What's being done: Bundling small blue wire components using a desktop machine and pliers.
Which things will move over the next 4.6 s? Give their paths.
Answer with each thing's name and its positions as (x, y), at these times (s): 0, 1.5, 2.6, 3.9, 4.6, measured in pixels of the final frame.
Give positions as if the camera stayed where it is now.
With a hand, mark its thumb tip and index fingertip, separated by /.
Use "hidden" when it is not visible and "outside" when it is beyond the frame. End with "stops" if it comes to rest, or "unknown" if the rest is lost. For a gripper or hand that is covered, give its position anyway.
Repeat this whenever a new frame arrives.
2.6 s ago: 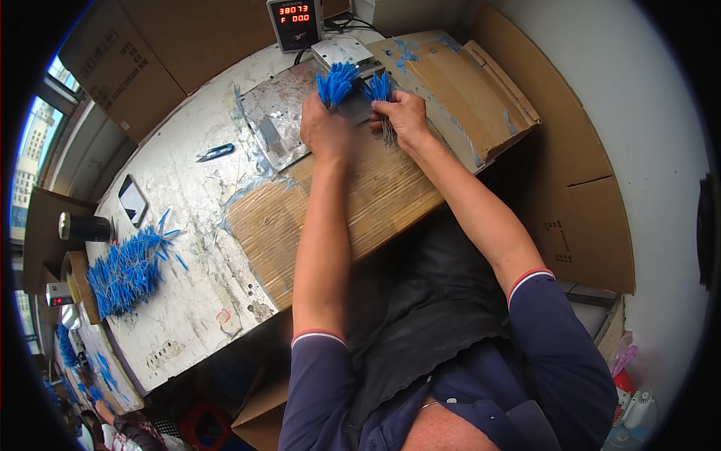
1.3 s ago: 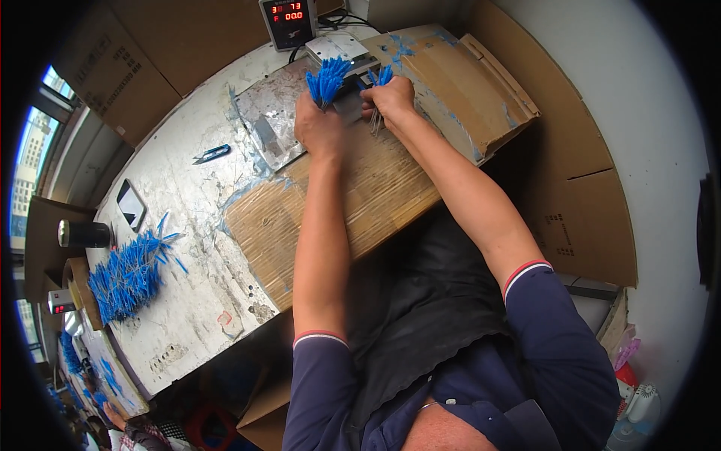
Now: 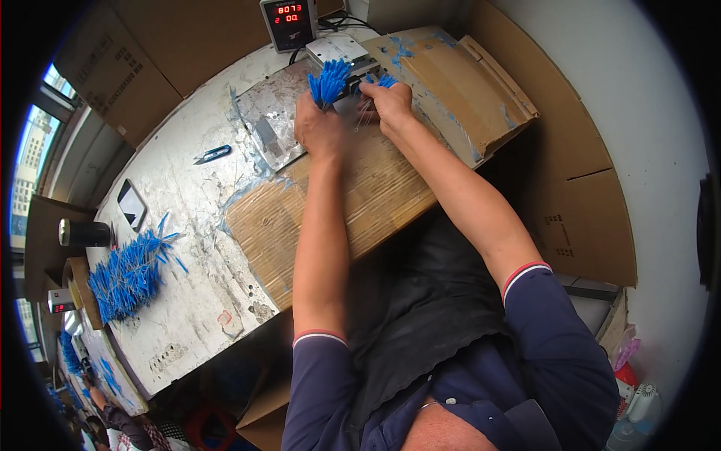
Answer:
large bundle of blue wire components: (328, 87) (303, 90) (326, 97) (289, 113) (302, 95)
small bunch of blue wire components: (381, 88) (381, 112) (383, 106) (366, 105) (385, 96)
left hand: (325, 103)/(318, 94) (325, 100)/(323, 101) (344, 115)/(342, 115) (315, 115)/(313, 112) (324, 102)/(319, 98)
right hand: (360, 85)/(365, 89) (364, 101)/(362, 106) (369, 97)/(365, 98) (349, 113)/(347, 113) (367, 101)/(359, 100)

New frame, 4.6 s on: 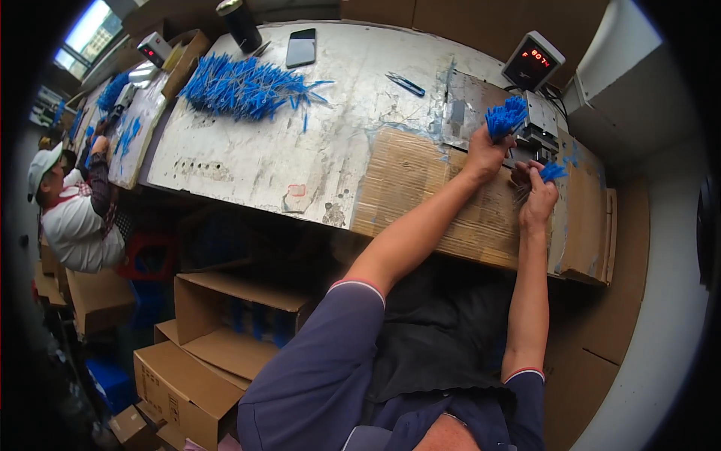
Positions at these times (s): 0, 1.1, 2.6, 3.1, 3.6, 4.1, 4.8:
large bundle of blue wire components: (505, 120) (492, 116) (501, 121) (525, 139) (514, 122) (518, 127) (524, 137)
left hand: (513, 139)/(512, 133) (501, 137)/(499, 129) (500, 133)/(495, 129) (510, 147)/(511, 141) (507, 135)/(503, 130) (510, 138)/(505, 133) (512, 143)/(509, 139)
right hand: (534, 167)/(530, 161) (533, 170)/(536, 171) (539, 162)/(538, 164) (532, 168)/(535, 171) (536, 162)/(539, 164) (539, 160)/(542, 161) (537, 168)/(540, 172)

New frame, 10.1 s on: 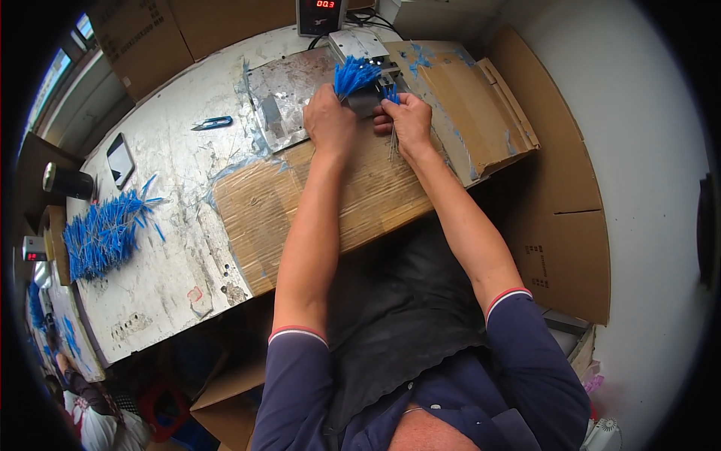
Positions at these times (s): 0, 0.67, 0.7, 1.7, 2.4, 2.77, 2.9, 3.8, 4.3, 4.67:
large bundle of blue wire components: (354, 78) (342, 74) (341, 75) (354, 79) (338, 73) (335, 72) (335, 72) (357, 78) (361, 79) (339, 74)
single blue wire component: hidden hidden hidden hidden (391, 108) (382, 98) (378, 91) hidden hidden hidden
single blue wire component: hidden hidden hidden hidden (378, 115) (378, 115) (378, 115) (380, 118) (382, 109) (376, 91)
right hand: (382, 101)/(385, 100) (376, 93)/(388, 96) (375, 93)/(387, 96) (393, 88)/(402, 77) (395, 114)/(399, 117) (386, 108)/(389, 111) (384, 101)/(386, 104) (375, 123)/(385, 122) (384, 113)/(385, 112) (380, 100)/(380, 101)

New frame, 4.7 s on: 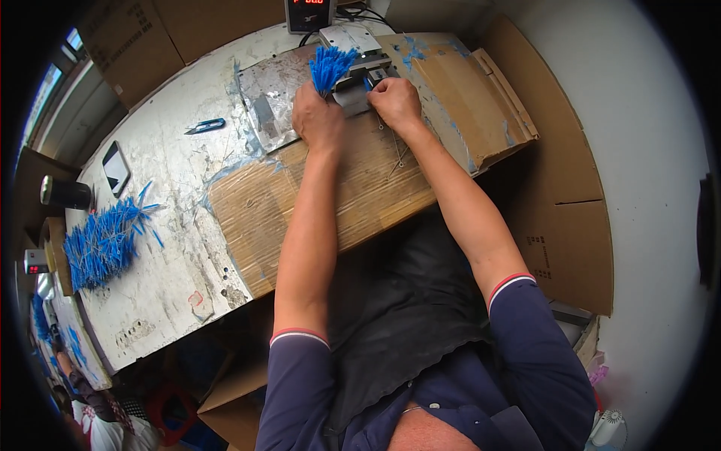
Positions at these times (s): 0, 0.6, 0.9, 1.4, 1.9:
large bundle of blue wire components: (330, 70) (343, 72) (353, 75) (355, 77) (335, 71)
single blue wire component: hidden hidden hidden (385, 116) (370, 82)
left hand: (324, 95)/(319, 87) (333, 93)/(328, 89) (335, 95)/(332, 91) (335, 97)/(334, 91) (327, 93)/(323, 90)
right hand: (373, 95)/(374, 96) (370, 90)/(373, 93) (391, 109)/(397, 112) (398, 125)/(399, 125) (374, 92)/(377, 93)

